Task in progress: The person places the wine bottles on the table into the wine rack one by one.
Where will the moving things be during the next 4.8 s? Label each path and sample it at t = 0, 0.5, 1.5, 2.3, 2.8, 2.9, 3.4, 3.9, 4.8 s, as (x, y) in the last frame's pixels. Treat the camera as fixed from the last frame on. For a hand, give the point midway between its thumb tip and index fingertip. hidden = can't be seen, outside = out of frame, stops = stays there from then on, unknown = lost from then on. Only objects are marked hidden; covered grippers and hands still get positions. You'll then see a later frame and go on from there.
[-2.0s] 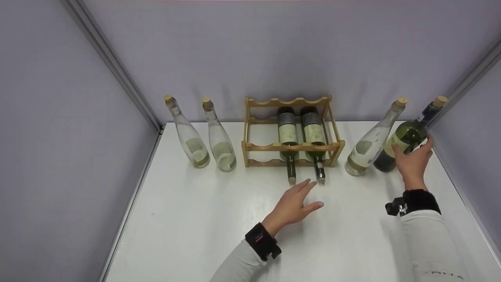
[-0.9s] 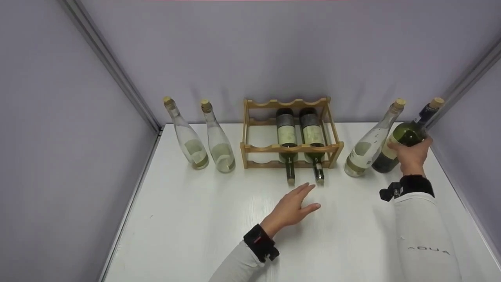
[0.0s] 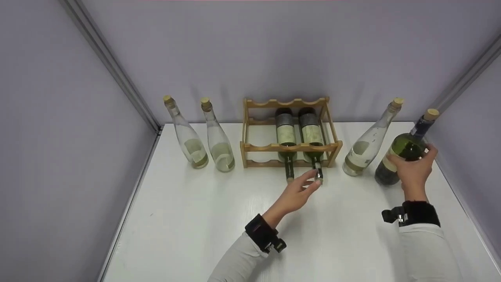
dark green wine bottle: (405, 150) (398, 161) (348, 186) (341, 195) (333, 198) (332, 199) (323, 196) (312, 192) (284, 186)
left hand: (317, 176) (311, 169) (298, 166) (307, 205) (305, 211) (304, 212) (298, 212) (287, 211) (260, 205)
right hand: (406, 147) (396, 159) (342, 185) (329, 195) (323, 200) (322, 201) (333, 192) (341, 186) (318, 188)

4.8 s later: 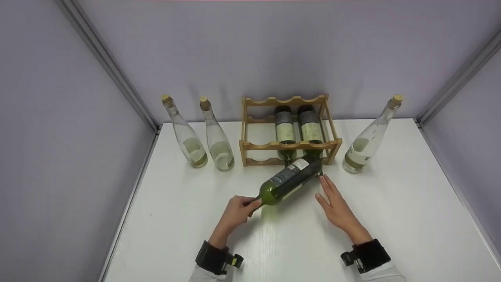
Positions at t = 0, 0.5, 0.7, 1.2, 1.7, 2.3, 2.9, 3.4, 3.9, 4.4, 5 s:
dark green wine bottle: (283, 184) (263, 185) (257, 182) (246, 182) (244, 180) (255, 173) (258, 172) (259, 171) (260, 161) (261, 155) (260, 148)
left hand: (260, 204) (240, 208) (235, 208) (227, 208) (229, 206) (247, 202) (259, 212) (258, 207) (262, 194) (263, 187) (263, 180)
right hand: (318, 185) (303, 187) (300, 188) unknown

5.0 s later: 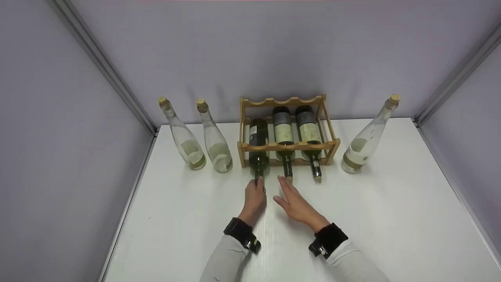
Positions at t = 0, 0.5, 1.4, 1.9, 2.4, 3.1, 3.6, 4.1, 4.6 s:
dark green wine bottle: (258, 149) (258, 144) (258, 140) stops
left hand: (262, 182) (262, 173) (262, 169) (256, 170) (258, 173) stops

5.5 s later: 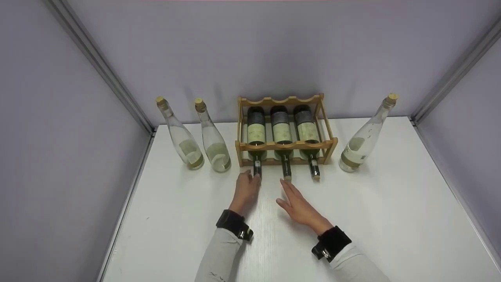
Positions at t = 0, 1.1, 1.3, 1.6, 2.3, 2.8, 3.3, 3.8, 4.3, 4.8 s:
clear glass wine bottle: (365, 139) (365, 139) (365, 139) (365, 139) (365, 139) (366, 137) (363, 141) (355, 153) (340, 164) (340, 165)
left hand: (253, 173) (273, 176) (280, 178) (290, 182) (296, 181) (298, 177) (296, 171) (294, 166) (293, 162) (303, 178)

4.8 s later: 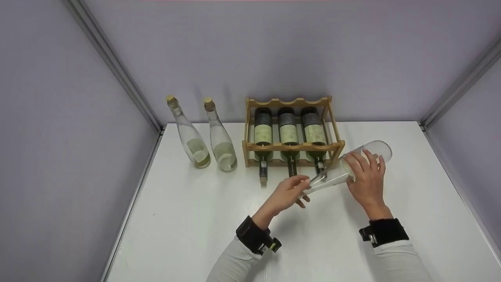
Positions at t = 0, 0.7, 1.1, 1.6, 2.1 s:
clear glass wine bottle: (347, 168) (344, 164) (338, 155) (320, 143) (295, 135)
left hand: (309, 180) (314, 188) (310, 185) (298, 178) (282, 172)
right hand: (349, 166) (345, 164) (345, 160) (330, 162) (316, 165)

